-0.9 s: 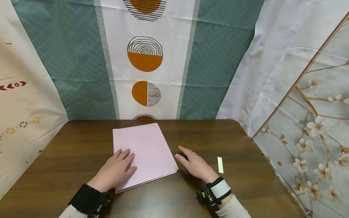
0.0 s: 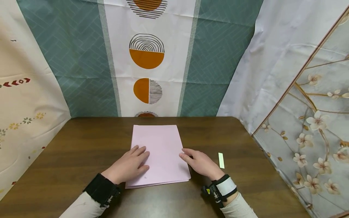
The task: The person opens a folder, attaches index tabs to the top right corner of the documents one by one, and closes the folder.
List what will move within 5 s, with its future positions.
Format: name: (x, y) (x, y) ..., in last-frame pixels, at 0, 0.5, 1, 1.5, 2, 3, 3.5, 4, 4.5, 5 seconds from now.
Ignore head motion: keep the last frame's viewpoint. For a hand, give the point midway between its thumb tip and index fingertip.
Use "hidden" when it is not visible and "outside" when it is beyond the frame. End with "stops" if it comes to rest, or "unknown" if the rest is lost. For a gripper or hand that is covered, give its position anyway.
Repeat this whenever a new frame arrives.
pink folder with documents: (157, 153) (159, 153) (160, 152) (160, 152) (160, 152) (161, 148) (160, 146) (157, 146) (154, 146) (150, 143)
left hand: (147, 161) (151, 161) (162, 174) (162, 176) (163, 175) (169, 167) (164, 164) (154, 160) (138, 151) (122, 149)
right hand: (180, 153) (181, 153) (183, 155) (183, 156) (183, 156) (192, 148) (178, 164) (178, 166) (181, 166) (185, 163)

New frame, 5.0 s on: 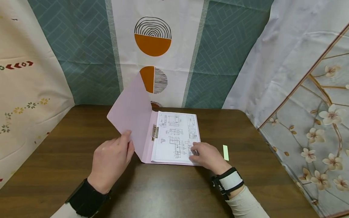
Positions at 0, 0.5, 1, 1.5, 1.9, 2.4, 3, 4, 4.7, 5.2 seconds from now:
pink folder with documents: (154, 133) (152, 133) (150, 133) (149, 134) (149, 134) (148, 133) (147, 136) (146, 138) stops
left hand: (127, 138) (122, 140) (118, 148) (126, 149) (143, 147) (145, 149) (143, 150) (142, 151) (144, 147) (164, 151)

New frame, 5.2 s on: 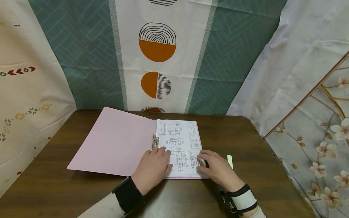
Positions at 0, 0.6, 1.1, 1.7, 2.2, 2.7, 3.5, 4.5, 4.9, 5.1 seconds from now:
pad of light green index tabs: (230, 161) (230, 161) (230, 161) (230, 161) (230, 161) (230, 161) (229, 163) (225, 160) stops
left hand: (167, 161) (179, 171) (179, 173) (179, 174) (180, 171) (181, 173) (161, 164) (160, 166) (157, 166) (157, 167)
right hand: (196, 164) (199, 164) (199, 164) (199, 164) (200, 163) (202, 164) (226, 167) stops

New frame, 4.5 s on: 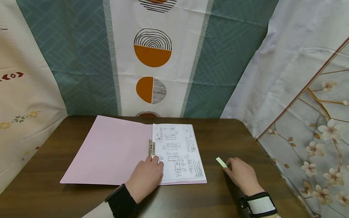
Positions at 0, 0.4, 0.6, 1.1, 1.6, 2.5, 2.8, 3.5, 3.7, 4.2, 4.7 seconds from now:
pad of light green index tabs: (222, 163) (220, 164) (220, 162) (216, 156) (197, 148) (176, 151) (174, 153) stops
left hand: (158, 172) (154, 172) (154, 172) (157, 172) (161, 163) (170, 155) (169, 158) stops
right hand: (224, 170) (224, 169) (223, 168) (219, 160) (201, 152) (178, 154) (177, 156) (174, 153) stops

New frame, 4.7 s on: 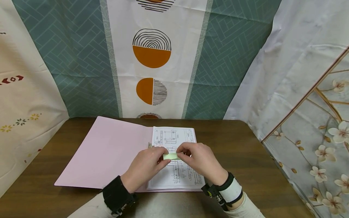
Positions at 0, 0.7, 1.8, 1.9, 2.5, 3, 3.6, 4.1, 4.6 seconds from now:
pad of light green index tabs: (171, 157) (171, 157) (171, 170) (172, 173) (178, 189) (177, 196) (176, 198) stops
single light green index tab: hidden (173, 156) (191, 159) (192, 158) (195, 159) (195, 160) (195, 160) (194, 160) (195, 154)
left hand: (167, 161) (167, 161) (166, 173) (167, 176) (173, 192) (171, 199) (170, 200) (163, 170) (159, 167)
right hand: (176, 156) (176, 156) (196, 157) (197, 157) (198, 159) (199, 160) (199, 160) (198, 160) (198, 153)

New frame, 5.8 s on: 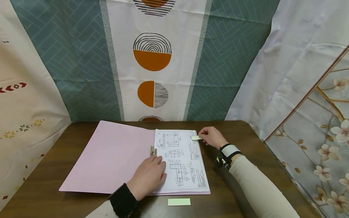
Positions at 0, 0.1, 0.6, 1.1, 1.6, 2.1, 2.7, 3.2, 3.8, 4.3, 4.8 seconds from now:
left hand: (162, 170) (162, 171) (163, 170) (163, 170) (162, 169) (177, 150) (191, 143) (193, 143) (193, 143) (191, 142) (184, 150)

